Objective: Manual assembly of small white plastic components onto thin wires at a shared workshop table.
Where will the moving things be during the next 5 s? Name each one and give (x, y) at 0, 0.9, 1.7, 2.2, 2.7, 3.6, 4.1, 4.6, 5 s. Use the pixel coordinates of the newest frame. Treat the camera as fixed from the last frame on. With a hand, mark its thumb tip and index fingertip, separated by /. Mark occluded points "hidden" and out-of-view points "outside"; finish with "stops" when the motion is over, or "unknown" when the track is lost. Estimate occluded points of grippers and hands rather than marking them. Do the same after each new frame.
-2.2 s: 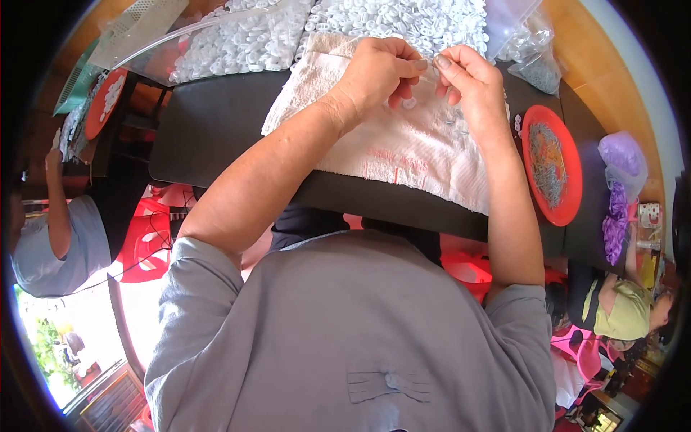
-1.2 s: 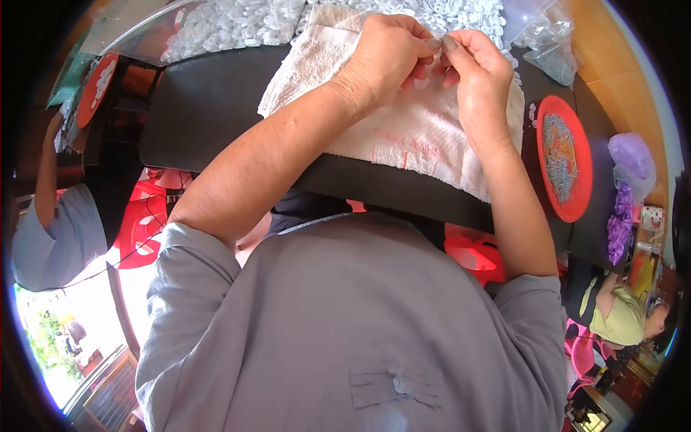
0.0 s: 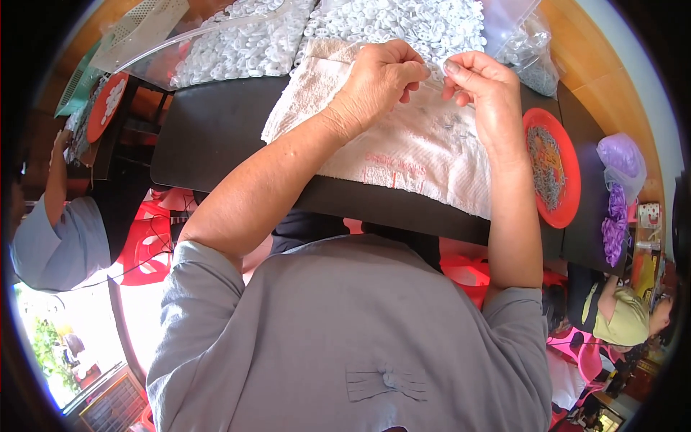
small white plastic piece on wire: (439, 68) (437, 67) (426, 77) hidden hidden (434, 80) hidden hidden hidden
left hand: (425, 69)/(422, 74) (431, 68)/(425, 77) (414, 39)/(406, 64) (412, 47)/(403, 66) (415, 58)/(414, 66) (437, 92)/(429, 76) outside (415, 102)/(417, 100) (460, 132)/(457, 124)
right hand: (449, 65)/(445, 67) (448, 67)/(440, 71) (434, 74)/(433, 81) (409, 103)/(415, 102) (412, 96)/(419, 97) (443, 69)/(440, 83) (608, 386)/(604, 352) outside outside

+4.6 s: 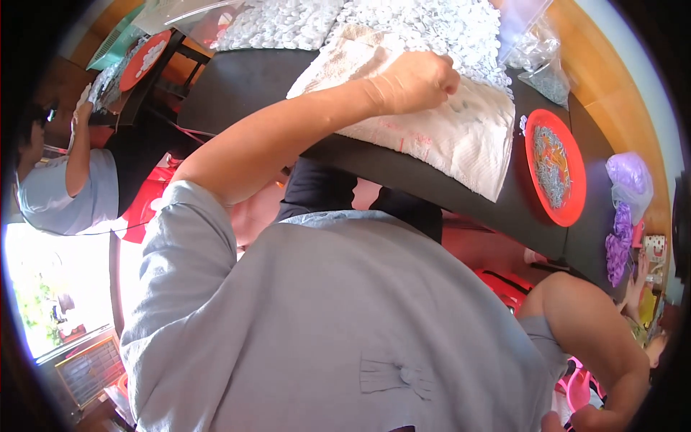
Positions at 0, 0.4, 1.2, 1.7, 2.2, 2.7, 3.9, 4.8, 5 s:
left hand: (437, 89)/(439, 89) (476, 124)/(474, 117) (469, 85)/(471, 83) (462, 75)/(464, 65) (439, 58)/(441, 54) (439, 81)/(441, 79) (461, 66)/(464, 68) (458, 70)/(460, 69) (454, 73)/(457, 73)
right hand: outside/(589, 430) outside (590, 130)/(570, 113) (476, 85)/(474, 77) (484, 79)/(483, 79) (465, 87)/(467, 89) (474, 75)/(473, 76) (474, 76)/(473, 73) (468, 75)/(467, 74)

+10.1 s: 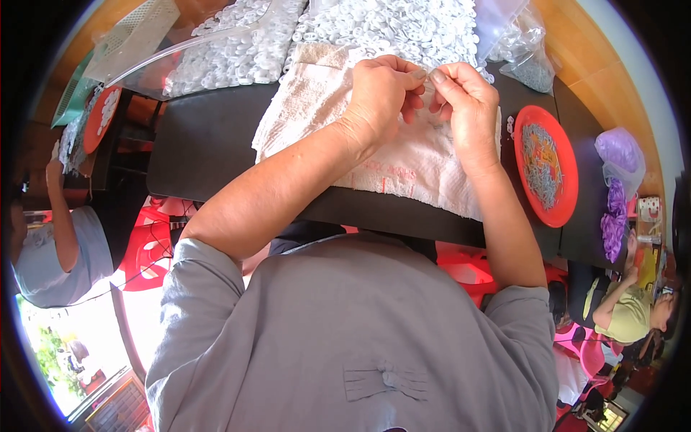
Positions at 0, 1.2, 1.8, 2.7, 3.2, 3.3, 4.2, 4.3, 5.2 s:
left hand: (421, 74)/(421, 77) (423, 75)/(422, 78) (424, 83)/(424, 85) (439, 91)/(441, 93) (407, 51)/(405, 55) (408, 53)/(406, 57) (428, 73)/(427, 78) (427, 73)/(426, 78) (424, 74)/(419, 79)
right hand: (438, 73)/(435, 80) (449, 73)/(446, 67) (434, 82)/(432, 81) (412, 22)/(416, 23) (453, 85)/(447, 73) (464, 82)/(460, 72) (452, 72)/(447, 72) (449, 74)/(444, 73) (445, 77)/(442, 76)

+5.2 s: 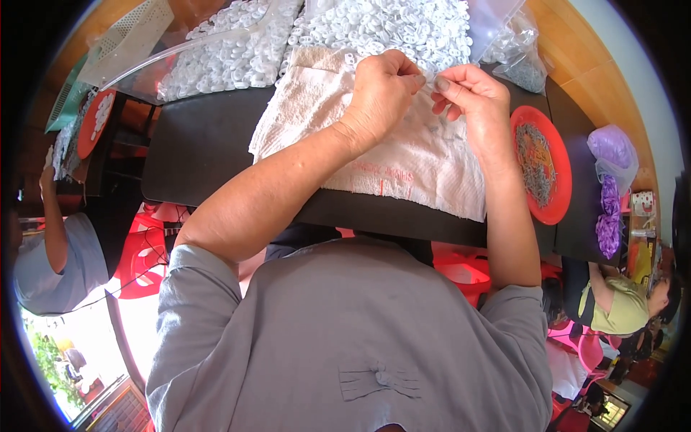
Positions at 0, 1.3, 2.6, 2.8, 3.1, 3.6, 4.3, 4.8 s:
small white plastic ring piece: (429, 79) (429, 79) (428, 77) (429, 78) (428, 79) (439, 82) (436, 77) (447, 84)
left hand: (420, 78)/(415, 82) (421, 79)/(416, 84) (419, 76)/(415, 79) (418, 76)/(414, 79) (422, 78)/(418, 80) (430, 80)/(426, 85) (426, 75)/(425, 84) (453, 96)/(442, 81)
right hand: (441, 80)/(438, 79) (444, 78)/(437, 78) (442, 79)/(436, 76) (442, 79)/(436, 77) (439, 79)/(431, 77) (447, 74)/(439, 77) (450, 69)/(438, 78) (460, 79)/(449, 85)

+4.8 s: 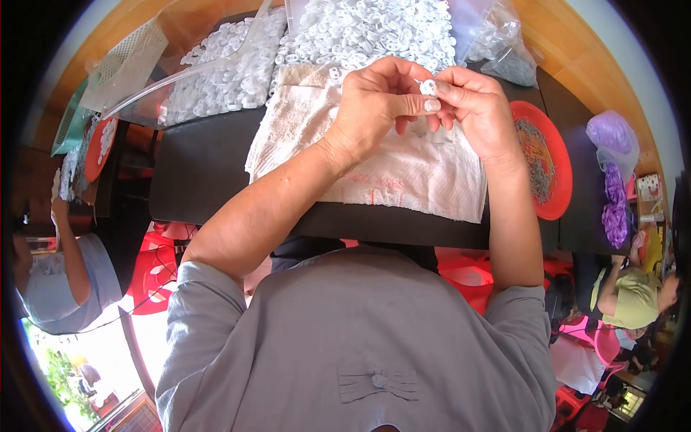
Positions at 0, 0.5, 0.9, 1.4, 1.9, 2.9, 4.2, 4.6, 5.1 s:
thin metal wire: (425, 85) (421, 93) (421, 96) (417, 101) (354, 10) hidden hidden hidden hidden
small white plastic ring piece: (429, 87) (421, 94) (422, 97) (418, 101) (349, 9) hidden hidden hidden hidden
left hand: (435, 99)/(424, 85) (438, 110)/(424, 86) (437, 113)/(425, 94) (444, 117)/(424, 100) (355, 15)/outside (409, 127)/(411, 126) (396, 81)/(390, 84) (390, 78)/(384, 74) (417, 88)/(411, 82)
right hand: (441, 81)/(432, 89) (433, 82)/(423, 99) (432, 85)/(425, 101) (429, 90)/(424, 107) (448, 71)/(449, 72) (441, 112)/(446, 109) (427, 91)/(428, 93) (422, 89)/(423, 90) (433, 78)/(433, 78)

